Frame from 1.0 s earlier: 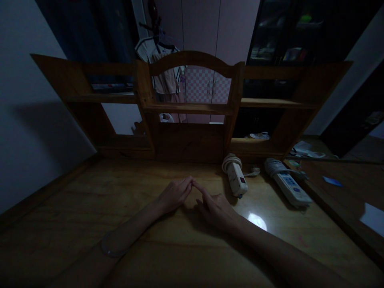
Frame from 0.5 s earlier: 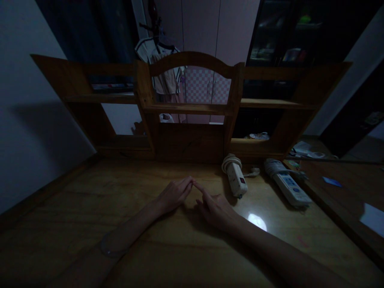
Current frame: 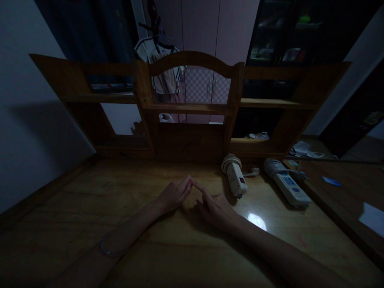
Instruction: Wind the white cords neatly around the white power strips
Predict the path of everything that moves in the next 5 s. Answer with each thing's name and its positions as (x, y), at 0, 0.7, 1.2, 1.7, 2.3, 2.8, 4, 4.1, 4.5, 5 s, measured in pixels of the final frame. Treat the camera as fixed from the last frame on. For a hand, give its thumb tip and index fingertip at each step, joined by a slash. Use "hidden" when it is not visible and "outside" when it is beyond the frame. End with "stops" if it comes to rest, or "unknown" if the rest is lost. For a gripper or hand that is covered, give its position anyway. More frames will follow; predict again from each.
cream-white power strip with cord: (235, 178) (235, 178) (235, 178) (235, 178) (234, 175) (236, 176) (207, 197) (208, 198) (206, 194) (204, 195)
left hand: (191, 185)/(192, 188) (190, 184)/(189, 188) (190, 184)/(194, 184) (189, 185)/(196, 182) (191, 186)/(199, 182) (190, 184)/(199, 180) (194, 189)/(193, 186) (194, 189)/(194, 185) (193, 187)/(194, 182) (192, 184)/(189, 186)
right hand: (200, 203)/(196, 183) (214, 212)/(198, 198) unknown

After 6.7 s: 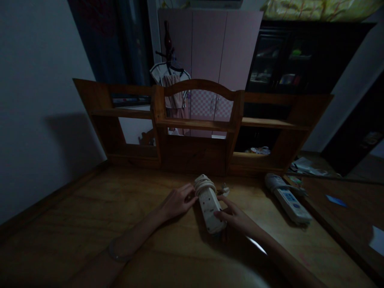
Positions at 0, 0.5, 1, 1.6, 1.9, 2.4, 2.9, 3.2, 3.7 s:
cream-white power strip with cord: (209, 204) (211, 205) (213, 205) (213, 205) (214, 205) (212, 200) (220, 194) (218, 200) (215, 195)
left hand: (197, 198)/(196, 196) (198, 202)/(202, 199) (197, 204)/(203, 203) (198, 204)/(205, 200) (197, 202)/(202, 198) (195, 193)/(197, 189) (192, 186)/(192, 188) (191, 186)/(192, 189) (195, 192)/(197, 192)
right hand: (216, 212)/(214, 199) (216, 212)/(214, 201) (216, 211)/(213, 209) (217, 213)/(215, 221) (216, 215)/(214, 219) (215, 213)/(212, 214) (225, 203)/(223, 209) (223, 207)/(223, 213) (219, 210)/(217, 209)

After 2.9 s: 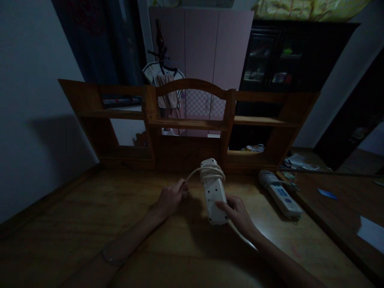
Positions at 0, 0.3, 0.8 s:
right hand: (218, 201)/(217, 207) (216, 205)/(217, 211) (213, 208)/(210, 207)

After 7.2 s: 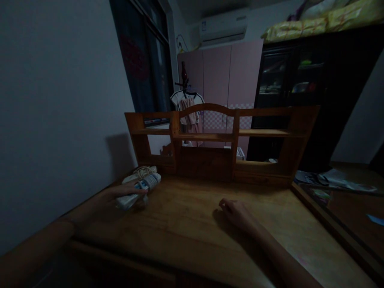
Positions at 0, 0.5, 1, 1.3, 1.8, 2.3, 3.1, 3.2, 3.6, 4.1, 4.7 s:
right hand: (224, 207)/(220, 208) (225, 207)/(222, 208) (223, 206)/(220, 208) (228, 199)/(227, 202) (222, 198)/(228, 207) (219, 204)/(229, 218) (218, 204)/(225, 217) (218, 205)/(224, 216) (218, 206)/(223, 214) (215, 205)/(223, 218) (207, 225)/(204, 225)

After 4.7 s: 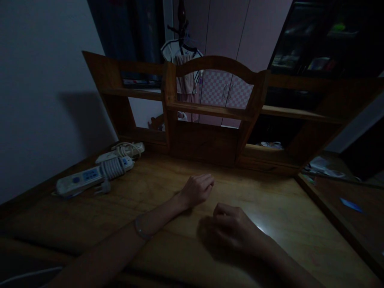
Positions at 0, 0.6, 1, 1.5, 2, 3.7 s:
left hand: (211, 185)/(212, 189) (209, 183)/(210, 187) (209, 183)/(210, 187) (209, 184)/(211, 187) (208, 183)/(210, 186) (204, 180)/(206, 183)
right hand: (216, 229)/(211, 227) (206, 255)/(195, 246) (205, 257)/(195, 245) (200, 264)/(191, 239) (212, 245)/(202, 239) outside/(271, 282)

